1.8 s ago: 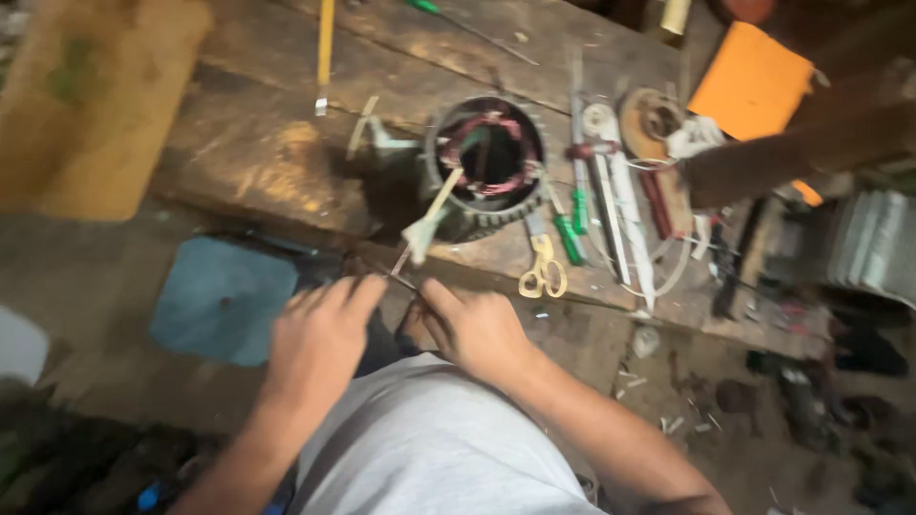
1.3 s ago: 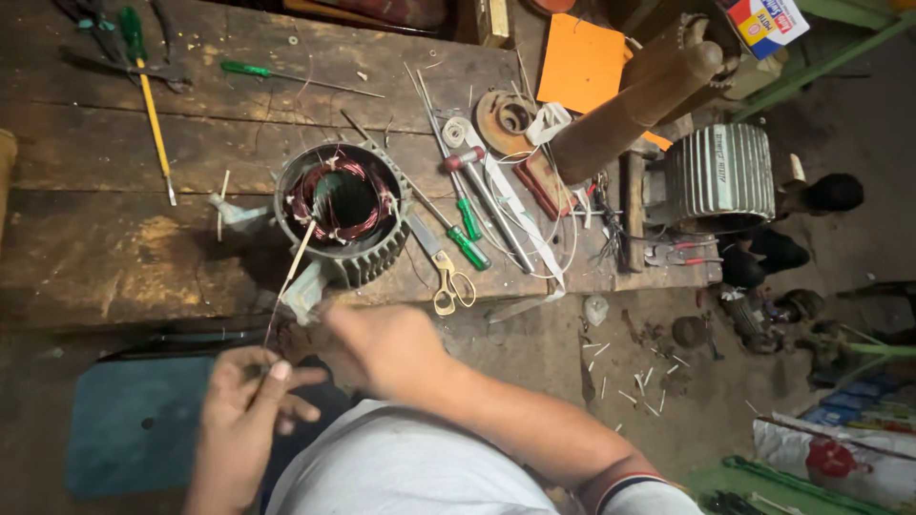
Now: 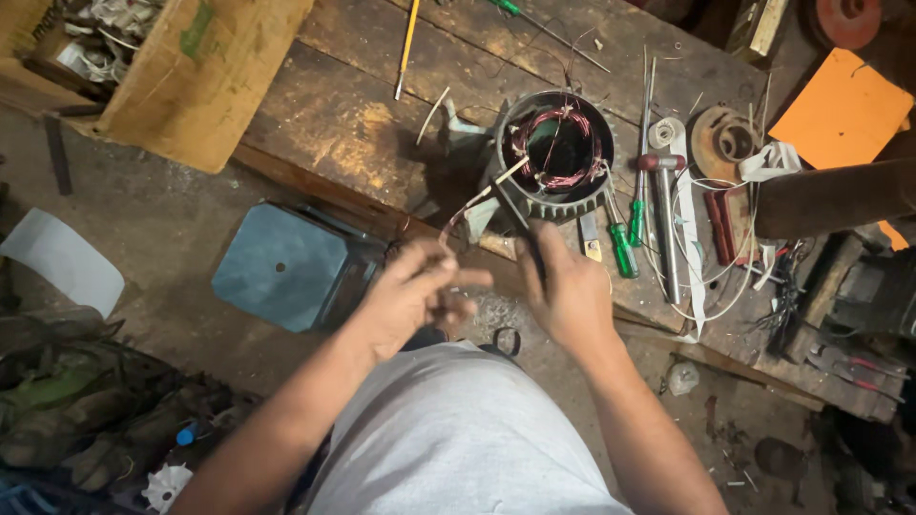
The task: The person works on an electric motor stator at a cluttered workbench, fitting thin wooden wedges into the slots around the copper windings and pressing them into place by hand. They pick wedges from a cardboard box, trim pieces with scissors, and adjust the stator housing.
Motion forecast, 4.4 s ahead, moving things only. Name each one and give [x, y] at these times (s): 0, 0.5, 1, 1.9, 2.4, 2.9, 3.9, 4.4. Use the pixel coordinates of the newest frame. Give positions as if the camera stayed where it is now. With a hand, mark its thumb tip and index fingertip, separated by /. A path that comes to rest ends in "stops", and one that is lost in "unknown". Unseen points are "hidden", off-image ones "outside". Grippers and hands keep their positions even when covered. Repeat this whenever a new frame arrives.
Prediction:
dark flat scraping blade: [515, 216] [476, 220] [478, 226] [473, 215] [473, 219] [476, 226] [438, 265] [455, 270]
left hand: [445, 270]/[455, 255] [409, 269]/[422, 254] [418, 272]/[434, 254] [398, 269]/[424, 246] [412, 267]/[423, 256] [413, 274]/[420, 267] [396, 270]/[417, 252] [407, 269]/[421, 256]
right hand: [518, 255]/[528, 235] [486, 261]/[495, 253] [489, 262]/[503, 260] [487, 261]/[492, 241] [479, 267]/[492, 259] [481, 265]/[493, 259] [452, 287]/[461, 269] [471, 281]/[479, 267]

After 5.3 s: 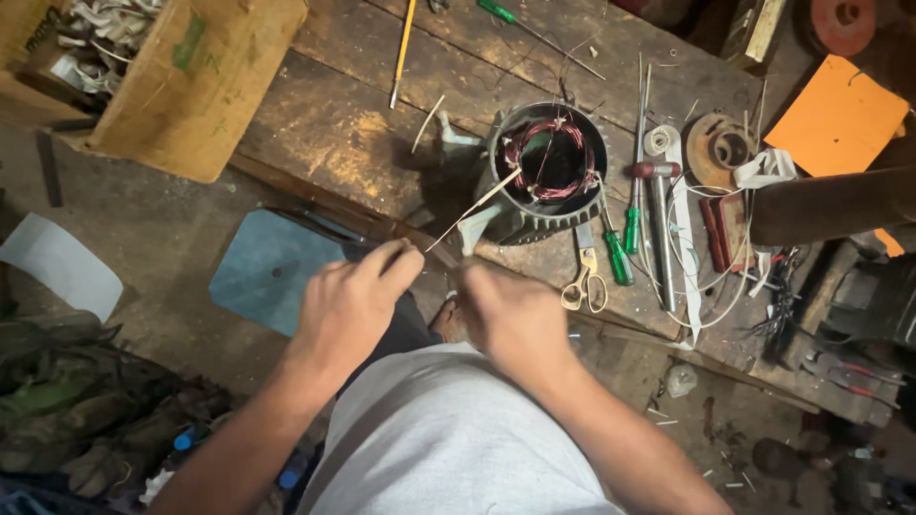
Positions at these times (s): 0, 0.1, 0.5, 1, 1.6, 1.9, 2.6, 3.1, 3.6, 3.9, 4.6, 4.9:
dark flat scraping blade: [449, 262] [464, 240] [451, 267] [454, 264] [459, 229] [468, 243] [470, 262] [463, 242] [470, 241] [474, 241] [475, 234] [475, 231]
left hand: [393, 272]/[411, 254] [391, 276]/[411, 257] [397, 276]/[408, 269] [410, 284]/[418, 274] [392, 277]/[416, 257] [399, 286]/[414, 276] [418, 288]/[424, 282] [397, 285]/[413, 269] [391, 279]/[408, 269] [404, 287]/[411, 278] [403, 286]/[416, 270] [396, 285]/[416, 267]
right hand: [474, 289]/[474, 275] [470, 276]/[477, 262] [468, 298]/[473, 278] [468, 293]/[469, 269] [474, 271]/[479, 254] [474, 278]/[485, 263] [470, 283]/[479, 272] [468, 276]/[480, 264] [461, 286]/[465, 266] [472, 271]/[482, 258] [470, 274]/[484, 264] [472, 258]/[489, 259]

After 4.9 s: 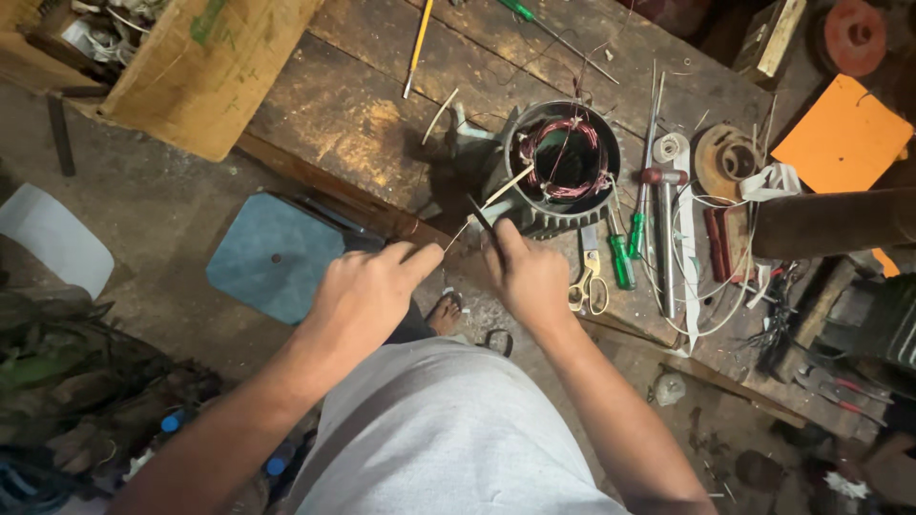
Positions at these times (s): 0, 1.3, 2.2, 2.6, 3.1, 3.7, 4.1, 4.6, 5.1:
dark flat scraping blade: [485, 225] [479, 227] [533, 219] [468, 233] [470, 238] [613, 301] [618, 329] [620, 318] [658, 177]
left hand: [404, 272]/[426, 256] [409, 259]/[430, 250] [449, 249]/[457, 251] [413, 268]/[431, 251] [416, 261]/[429, 252] [495, 250]/[462, 169] [463, 231]/[473, 169] [465, 117]/[529, 65] [507, 200]/[494, 123]
right hand: [480, 252]/[497, 254] [478, 256]/[491, 250] [522, 233]/[541, 240] [469, 257]/[480, 247] [467, 257]/[481, 249] [601, 311]/[596, 328] [602, 335]/[593, 350] [605, 322]/[590, 339] [637, 182]/[646, 169]

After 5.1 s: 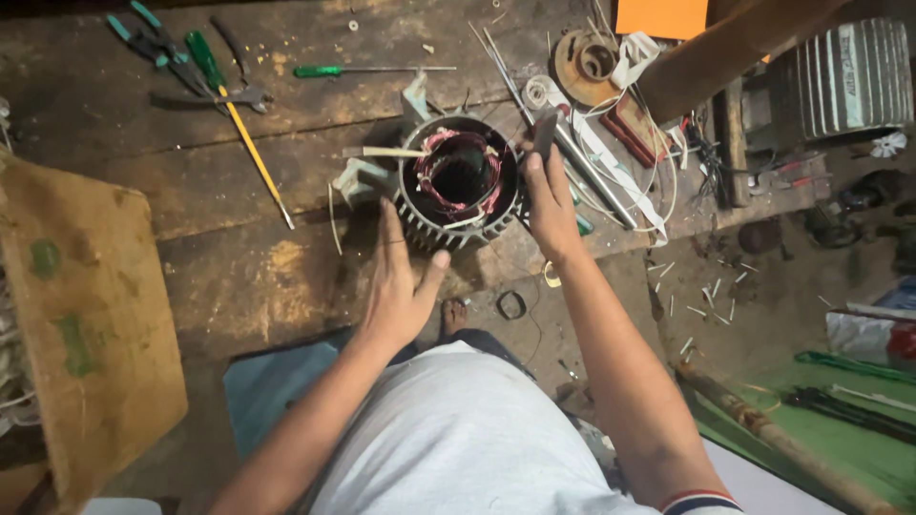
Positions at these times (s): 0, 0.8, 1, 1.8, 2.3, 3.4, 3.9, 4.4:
dark flat scraping blade: [544, 136] [576, 269] [596, 284] [530, 269] [440, 261] [468, 263] [460, 289] [452, 314]
left hand: [445, 259]/[383, 203] [453, 262]/[451, 259] [403, 241]/[403, 245] [431, 294]/[414, 299] [436, 335]/[432, 326] [459, 323]/[456, 307] [427, 340]/[425, 322] [446, 332]/[440, 316]
right hand: [532, 156]/[528, 132] [567, 283]/[548, 264] [585, 293]/[562, 287] [540, 286]/[542, 280] [460, 289]/[460, 276] [474, 287]/[476, 275] [466, 303]/[463, 288] [465, 313]/[460, 301]

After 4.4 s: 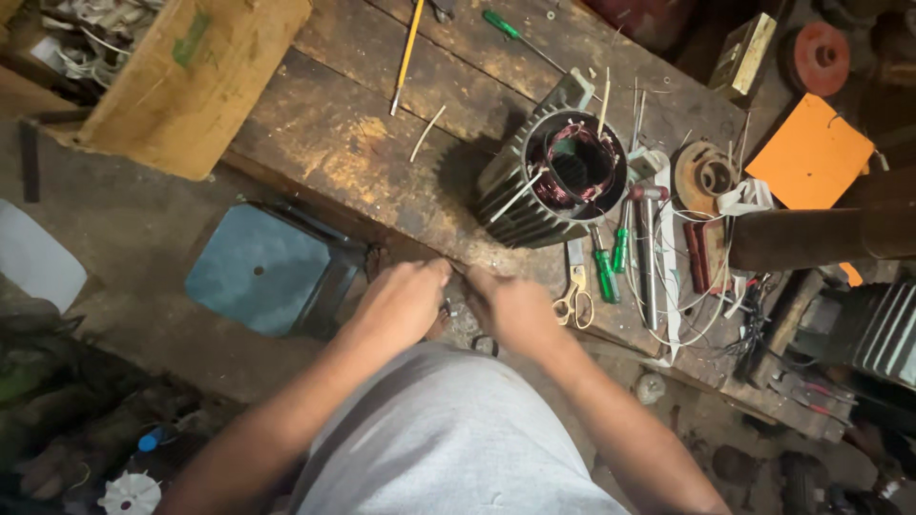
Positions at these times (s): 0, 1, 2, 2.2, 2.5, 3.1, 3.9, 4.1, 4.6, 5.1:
dark flat scraping blade: [464, 275] hidden [455, 261] [480, 250] [519, 235] [514, 237] [507, 241] [529, 224] [493, 217] [479, 254]
left hand: [449, 282]/[453, 268] [429, 281]/[432, 270] [420, 272]/[435, 254] [417, 265]/[436, 240] [424, 282]/[439, 260] [417, 272]/[435, 249] [462, 292]/[471, 275] [430, 271]/[448, 246] [425, 286]/[445, 255] [460, 285]/[460, 282]
right hand: [474, 282]/[478, 269] [480, 270]/[491, 262] [476, 270]/[480, 253] [481, 276]/[480, 261] [518, 253]/[532, 249] [486, 261]/[490, 251] [499, 251]/[505, 243] [515, 235]/[521, 228] [489, 259]/[494, 248] [484, 274]/[491, 260]

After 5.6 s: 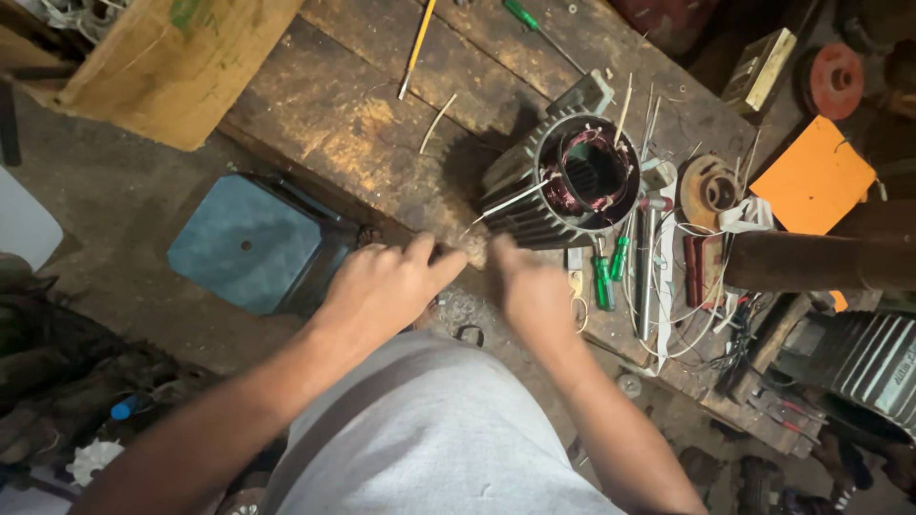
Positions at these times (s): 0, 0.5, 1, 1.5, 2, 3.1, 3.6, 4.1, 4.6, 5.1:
motor stator with copper windings: [571, 179] [571, 179] [571, 179] [571, 179] [571, 179] [571, 179] [571, 179] [571, 191] [520, 190] [549, 173]
dark flat scraping blade: [502, 256] [520, 259] [460, 259] [534, 236] [469, 278] [462, 271] [592, 287] [628, 300] stops
left hand: [422, 273]/[448, 252] [451, 267]/[450, 266] [428, 279]/[448, 257] [467, 292]/[477, 278] [430, 284]/[444, 270] [428, 282]/[433, 271] [518, 81]/[512, 68] [621, 94]/[619, 88] [444, 212]/[404, 180] [448, 260]/[435, 241]
right hand: [482, 271]/[488, 250] [508, 266]/[515, 257] [479, 271]/[485, 250] [523, 255]/[533, 242] [479, 284]/[482, 259] [461, 281]/[471, 269] [575, 286]/[578, 285] [513, 287]/[578, 273] [594, 184]/[566, 159] [713, 205]/[675, 194]

